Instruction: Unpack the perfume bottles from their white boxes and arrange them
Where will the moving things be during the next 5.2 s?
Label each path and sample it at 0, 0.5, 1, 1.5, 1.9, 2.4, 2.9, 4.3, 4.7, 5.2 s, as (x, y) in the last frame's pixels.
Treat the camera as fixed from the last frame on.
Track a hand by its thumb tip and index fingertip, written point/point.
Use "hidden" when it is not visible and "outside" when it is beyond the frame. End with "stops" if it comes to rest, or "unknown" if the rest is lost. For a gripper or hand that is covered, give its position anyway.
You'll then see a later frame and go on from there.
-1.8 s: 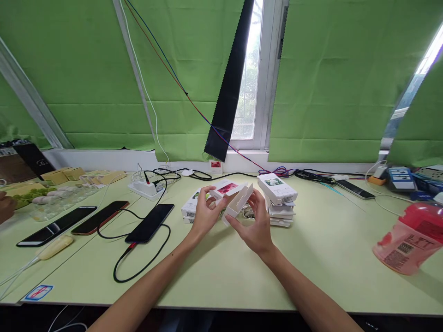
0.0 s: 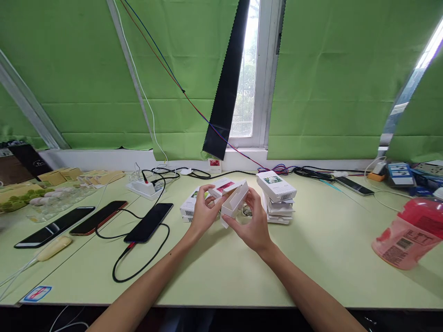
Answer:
white perfume box with red flower picture: (229, 196) (229, 196) (230, 195) (231, 195) (235, 197) (237, 196) (242, 196) stops
left hand: (226, 196)/(215, 188) (226, 196)/(215, 188) (225, 196)/(214, 187) (227, 197)/(215, 189) (228, 197)/(216, 189) (225, 194)/(215, 189) (225, 194)/(221, 186) (226, 194)/(223, 187) stops
right hand: (225, 217)/(245, 186) (225, 216)/(245, 186) (225, 217)/(246, 187) (227, 216)/(251, 187) (234, 214)/(263, 187) (233, 213)/(263, 189) (239, 209)/(271, 190) (243, 205)/(273, 188) stops

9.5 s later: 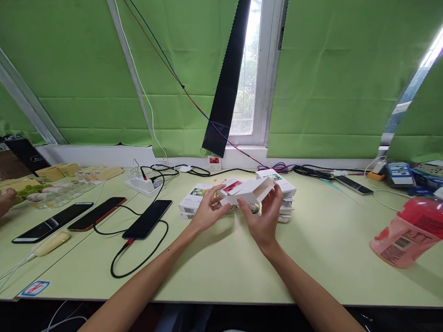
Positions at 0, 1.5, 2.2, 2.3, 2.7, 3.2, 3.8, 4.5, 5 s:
left hand: (231, 205)/(227, 186) (230, 204)/(228, 185) (231, 200)/(227, 186) (231, 200)/(227, 185) (231, 199)/(227, 185) (231, 200)/(228, 185) (232, 200)/(225, 186) (233, 201)/(235, 205) (231, 199)/(233, 202)
right hand: (240, 200)/(271, 181) (243, 200)/(275, 182) (244, 200)/(277, 184) (245, 201)/(278, 184) (245, 202)/(279, 185) (244, 203)/(278, 187) (243, 203)/(279, 188) (240, 205)/(274, 187) (241, 204)/(279, 190)

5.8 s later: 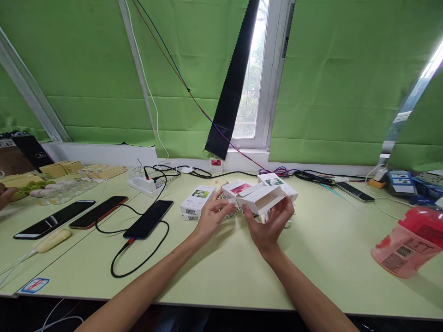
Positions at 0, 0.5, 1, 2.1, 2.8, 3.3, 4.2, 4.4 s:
white perfume box with red flower picture: (251, 195) (250, 194) (247, 193) (241, 191) stops
right hand: (243, 205)/(281, 194) (242, 206)/(284, 193) (242, 207)/(277, 191) (239, 203)/(268, 188) (239, 204)/(254, 197) (242, 202)/(248, 202) stops

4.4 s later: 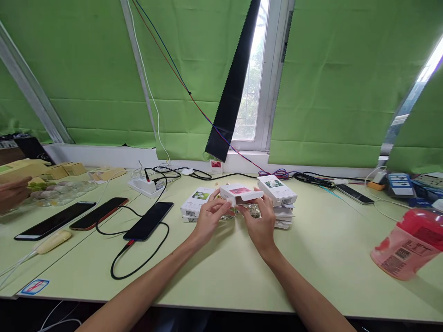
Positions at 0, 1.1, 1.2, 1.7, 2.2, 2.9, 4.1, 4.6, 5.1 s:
white perfume box with red flower picture: (241, 194) (240, 194) (239, 194) (242, 194) (248, 189) (205, 199) (198, 197) stops
left hand: (232, 203)/(233, 208) (230, 201)/(231, 208) (230, 201)/(231, 208) (230, 203)/(231, 211) (238, 216)/(229, 232) (240, 244)/(247, 240) (239, 247)/(244, 235) (237, 241)/(239, 238) (243, 244)/(243, 249)
right hand: (240, 204)/(245, 201) (248, 210)/(236, 197) (249, 211)/(235, 198) (251, 209)/(239, 197) (255, 208)/(246, 194) (225, 203)/(217, 198) (207, 215)/(210, 216) (204, 229)/(205, 218) (226, 207)/(224, 209)

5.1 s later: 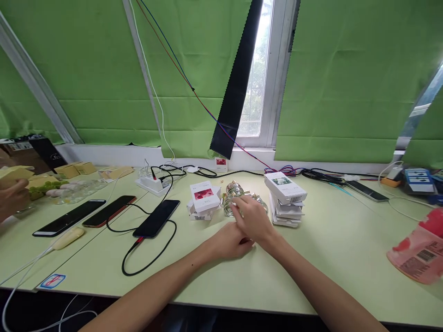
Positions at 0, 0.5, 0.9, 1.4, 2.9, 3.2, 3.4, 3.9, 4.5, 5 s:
left hand: (250, 242)/(251, 246) (249, 230)/(246, 238) (244, 219)/(247, 206) (243, 217)/(240, 197) (252, 233)/(259, 232) (243, 220)/(249, 215) (238, 213)/(240, 198) (243, 216)/(239, 192) (244, 218)/(238, 193) (244, 220)/(239, 196)
right hand: (232, 205)/(230, 206) (247, 206)/(242, 209) (245, 212)/(240, 213) (247, 210)/(243, 212) unknown

